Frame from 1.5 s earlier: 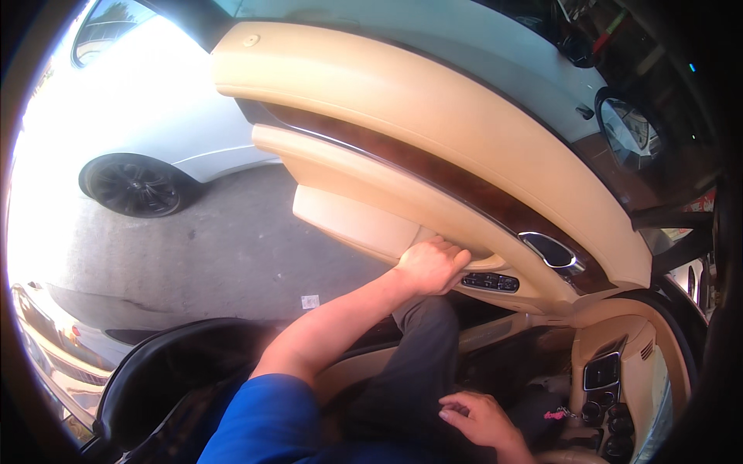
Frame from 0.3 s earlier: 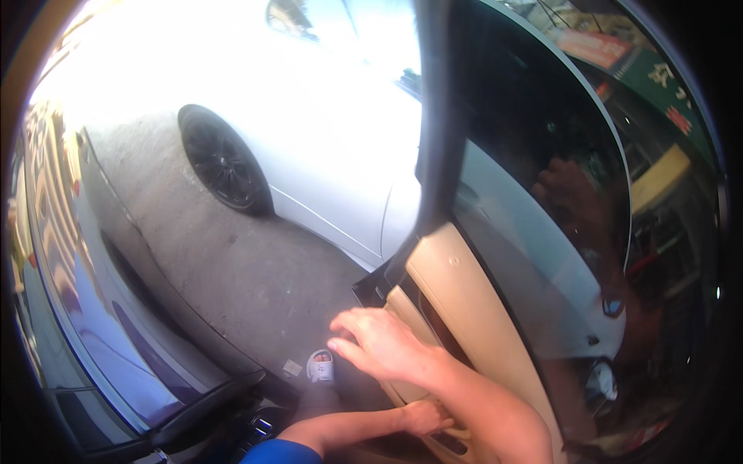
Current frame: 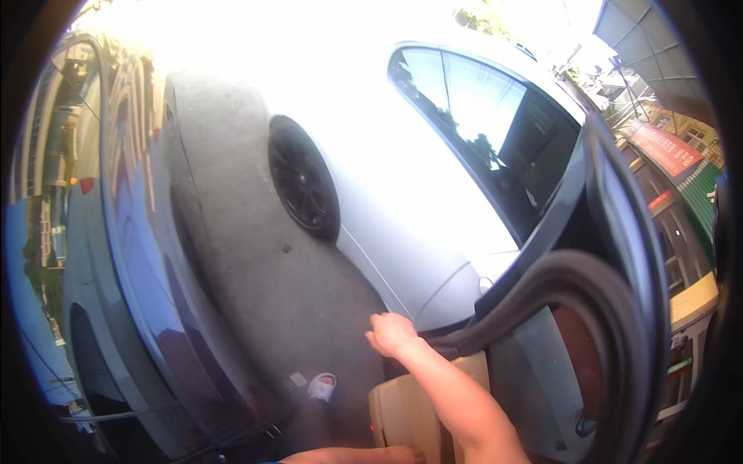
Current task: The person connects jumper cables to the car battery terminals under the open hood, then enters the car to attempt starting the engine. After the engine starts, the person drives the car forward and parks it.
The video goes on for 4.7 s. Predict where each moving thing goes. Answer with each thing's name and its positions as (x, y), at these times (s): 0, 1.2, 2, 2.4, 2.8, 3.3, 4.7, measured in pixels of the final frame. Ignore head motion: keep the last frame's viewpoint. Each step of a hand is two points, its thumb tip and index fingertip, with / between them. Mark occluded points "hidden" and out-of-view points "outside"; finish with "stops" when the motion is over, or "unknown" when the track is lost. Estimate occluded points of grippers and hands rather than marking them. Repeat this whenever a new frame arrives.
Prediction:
dark car's driver door with tan interior panel: (499, 377) hidden hidden hidden hidden hidden outside
left hand: (413, 463)/(419, 455) (316, 324)/(307, 314) (280, 205)/(271, 201) (263, 116)/(256, 117) (250, 77)/(245, 79) (225, 55)/(224, 59) (295, 34)/(298, 42)
right hand: (371, 335)/(380, 330) (502, 375)/(507, 367) (503, 359)/(506, 365) (415, 305)/(417, 318) (339, 160)/(336, 180) (282, 57)/(282, 73) (273, 44)/(267, 57)

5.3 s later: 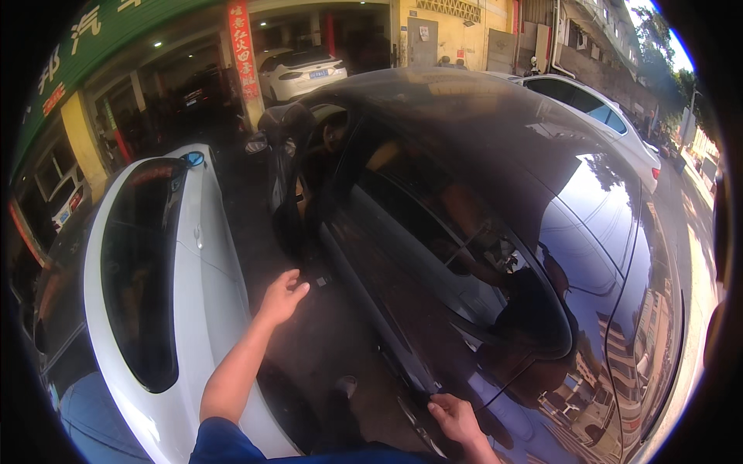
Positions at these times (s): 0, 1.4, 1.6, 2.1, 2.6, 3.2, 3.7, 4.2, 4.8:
left hand: (305, 286)/(294, 272) (344, 254)/(339, 256) (329, 391)/(323, 399) outside outside unknown
right hand: (431, 406)/(433, 401) (478, 343)/(472, 356) (462, 342)/(460, 350) (442, 337)/(440, 338) outside unknown

